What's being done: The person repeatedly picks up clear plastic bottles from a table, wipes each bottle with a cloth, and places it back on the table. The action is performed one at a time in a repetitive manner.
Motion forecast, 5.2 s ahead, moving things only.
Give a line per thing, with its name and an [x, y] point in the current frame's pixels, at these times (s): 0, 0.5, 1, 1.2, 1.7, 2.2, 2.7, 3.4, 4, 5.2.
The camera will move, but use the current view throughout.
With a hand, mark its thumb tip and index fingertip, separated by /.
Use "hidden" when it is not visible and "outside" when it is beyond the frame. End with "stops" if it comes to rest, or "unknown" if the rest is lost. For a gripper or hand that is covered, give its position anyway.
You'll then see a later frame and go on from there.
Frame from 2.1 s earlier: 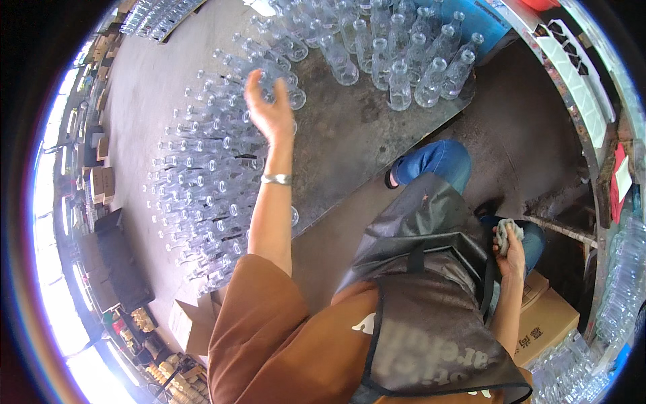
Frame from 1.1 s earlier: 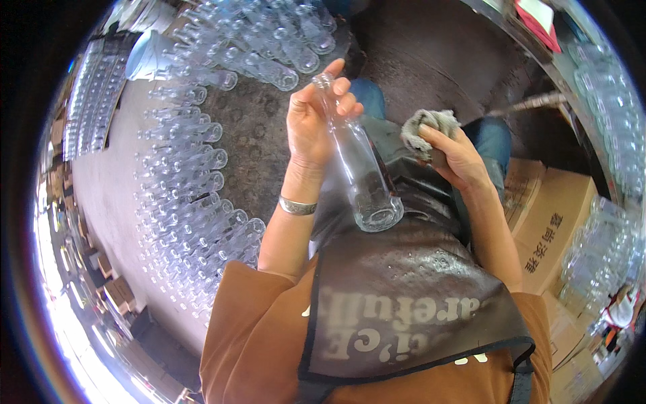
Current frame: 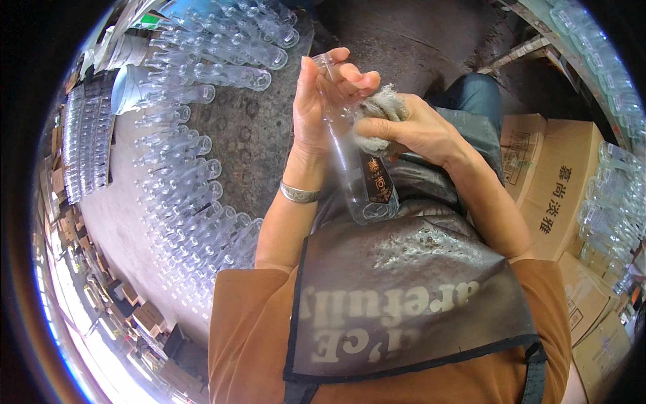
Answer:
gray wiping cloth: [380, 116] [435, 101] [451, 95] [445, 95] [445, 97] [459, 105] [441, 86] [418, 134] [395, 112] [419, 102]
clear bottle with dark label: [357, 151] [238, 152] [199, 151] [199, 152] [199, 148] [199, 148] [199, 148] [199, 148] [199, 148] hidden
clear bottle with dark label: [243, 75] [243, 75] [243, 75] [243, 75] [243, 75] [246, 76] [309, 112] [372, 136] [374, 146] [329, 135]
left hand: [297, 63]/[347, 54] [183, 137]/[191, 123] [182, 146]/[181, 149] [182, 147]/[181, 150] [180, 147]/[173, 158] [233, 61]/[218, 68] [202, 56]/[230, 47] [302, 46]/[339, 45] [331, 45]/[370, 48] [248, 80]/[275, 65]
right hand: [362, 128]/[364, 130] [429, 88]/[421, 92] [449, 82]/[443, 86] [441, 82]/[436, 86] [443, 84]/[438, 89] [456, 93]/[452, 97] [441, 81]/[431, 77] [410, 139]/[397, 138] [381, 120]/[381, 118] [409, 96]/[401, 96]

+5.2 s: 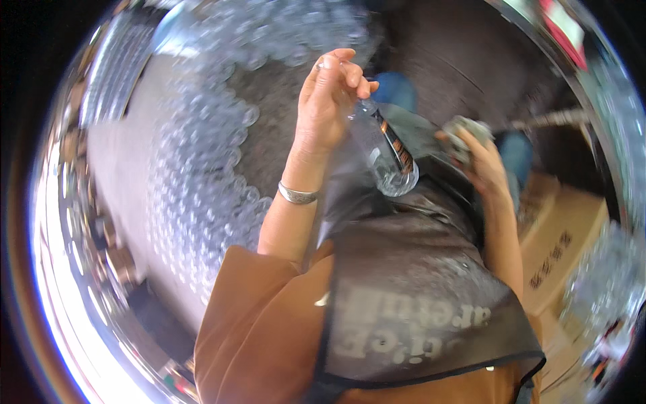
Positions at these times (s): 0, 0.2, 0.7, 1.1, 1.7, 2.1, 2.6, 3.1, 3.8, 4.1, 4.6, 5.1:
gray wiping cloth: [465, 137] [487, 138] [472, 133] [470, 133] [481, 139] [489, 142] [442, 129] [435, 136] [435, 136] [437, 137] [485, 138] [472, 132]
clear bottle with dark label: [376, 139] [281, 131] [236, 169] [236, 169] [233, 110] stops
clear bottle with dark label: hidden [281, 46] [281, 46] [281, 46] [281, 46] [268, 52] [384, 151] [402, 162] [406, 161] [401, 161] [258, 131] [229, 162]
left hand: [329, 60]/[358, 56] [241, 117]/[239, 112] [211, 165]/[209, 168] [211, 162]/[205, 167] [277, 36]/[251, 39] [246, 48]/[242, 47] [344, 69]/[379, 67] [381, 72]/[414, 81] [392, 69]/[427, 82] [382, 70]/[416, 80] [238, 123]/[236, 122] [216, 143]/[215, 149]
right hand: [460, 129]/[450, 126] [485, 126]/[478, 126] [470, 121]/[463, 121] [469, 121]/[462, 120] [479, 127]/[474, 129] [489, 132]/[484, 133] [436, 124]/[424, 119] [420, 138]/[416, 137] [422, 141]/[420, 140] [429, 131]/[416, 131] [486, 126]/[477, 125] [471, 120]/[463, 121]

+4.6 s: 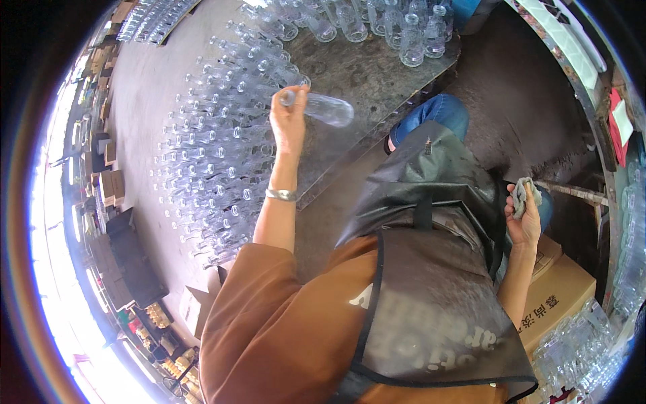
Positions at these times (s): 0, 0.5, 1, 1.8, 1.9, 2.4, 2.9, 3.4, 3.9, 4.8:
gray wiping cloth: [524, 196] [515, 186] [513, 190] [523, 190] [526, 188] [505, 186] [492, 189] [487, 184] [515, 181] [519, 191]
clear bottle with dark label: [321, 107] [269, 125] [285, 109] [285, 109] [285, 109] [285, 109] [285, 109] [285, 109] hidden hidden
clear bottle with dark label: [350, 20] [350, 20] [350, 20] [341, 27] [335, 36] [446, 186] [450, 194] [454, 195] [411, 142] [303, 92]
left hand: [302, 90]/[299, 89] [261, 101]/[257, 106] [264, 95]/[239, 98] [315, 15]/[313, 12] [304, 15]/[301, 8] [461, 90]/[479, 114] [480, 106]/[493, 130] [489, 109]/[501, 134] [381, 64]/[392, 74] [288, 74]/[283, 75]
right hand: [528, 185]/[521, 181] [518, 175]/[511, 173] [516, 179]/[509, 179] [527, 180]/[521, 180] [529, 179]/[522, 178] [504, 188]/[493, 172] [476, 187]/[472, 182] [477, 189]/[473, 181] [518, 172]/[508, 166] [523, 181]/[515, 178]

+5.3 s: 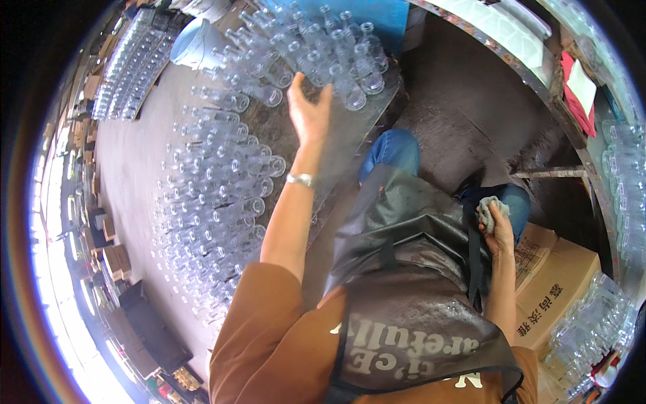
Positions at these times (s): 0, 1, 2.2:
gray wiping cloth: [492, 212] [438, 225] [445, 218]
clear bottle with dark label: [347, 88] [401, 232] [411, 239]
left hand: [330, 88]/[300, 76] [391, 160]/[410, 155] [416, 170]/[435, 165]
right hand: [493, 202]/[488, 202] [431, 231]/[421, 220] [432, 223]/[426, 217]

